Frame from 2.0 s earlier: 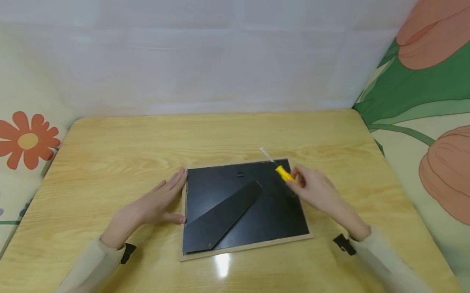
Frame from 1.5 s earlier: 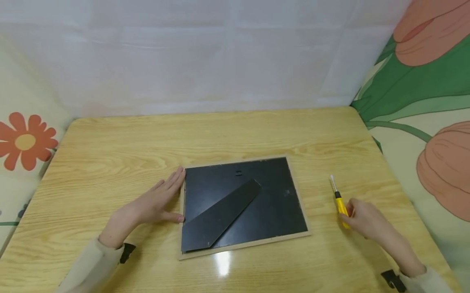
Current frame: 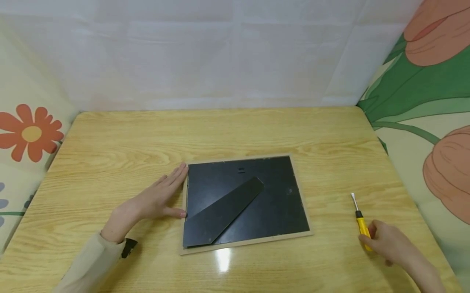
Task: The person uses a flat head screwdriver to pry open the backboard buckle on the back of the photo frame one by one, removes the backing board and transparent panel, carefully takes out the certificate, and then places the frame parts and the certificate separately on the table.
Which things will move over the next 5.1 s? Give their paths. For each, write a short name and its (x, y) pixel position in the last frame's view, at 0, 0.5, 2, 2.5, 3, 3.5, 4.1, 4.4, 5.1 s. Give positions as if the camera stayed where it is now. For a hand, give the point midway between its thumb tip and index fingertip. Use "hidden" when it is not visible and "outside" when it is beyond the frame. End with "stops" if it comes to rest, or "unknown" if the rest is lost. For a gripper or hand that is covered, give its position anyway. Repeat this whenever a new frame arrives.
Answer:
yellow-handled screwdriver: (361, 222) (358, 223) (363, 233) stops
black backing board with stand: (245, 200) (245, 200) (247, 199) (248, 194) (255, 190) (255, 190) (255, 191) (254, 193) (263, 193)
right hand: (346, 236) (345, 223) (239, 185) (242, 180) (248, 177) (289, 166) (288, 179) (287, 180) (296, 182)

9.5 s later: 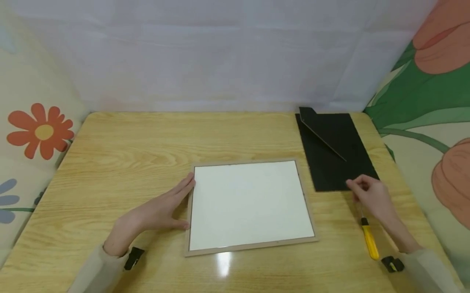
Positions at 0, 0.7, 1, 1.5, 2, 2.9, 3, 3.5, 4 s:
paper certificate: (250, 203) (250, 203) (250, 203) (251, 205) (251, 205) (254, 204) (256, 202) (243, 201) (250, 178)

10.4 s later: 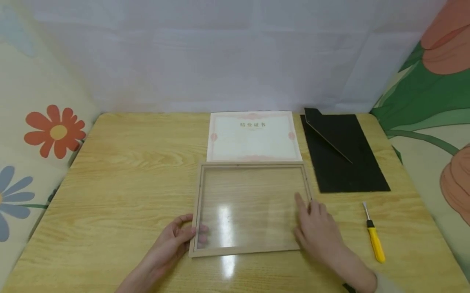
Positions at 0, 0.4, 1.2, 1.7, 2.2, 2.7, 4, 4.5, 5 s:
left hand: (183, 221) (184, 219) (183, 223) (182, 224) (182, 225) (183, 210) stops
right hand: (277, 210) (200, 232) (194, 235) (195, 238) (195, 236) (195, 236) (197, 249) (277, 223) (300, 230)

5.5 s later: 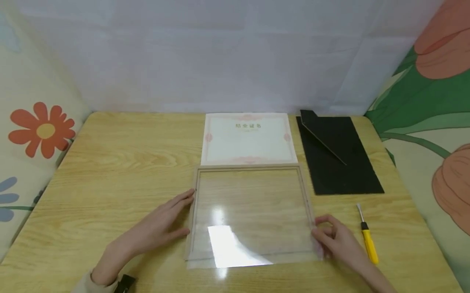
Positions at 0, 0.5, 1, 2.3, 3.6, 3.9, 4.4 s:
transparent panel: (252, 216) (251, 215) (252, 214) (256, 174) (216, 136) (178, 139) (144, 140)
right hand: (295, 224) (292, 213) (292, 210) (297, 168) (251, 137) (210, 133) (177, 138)

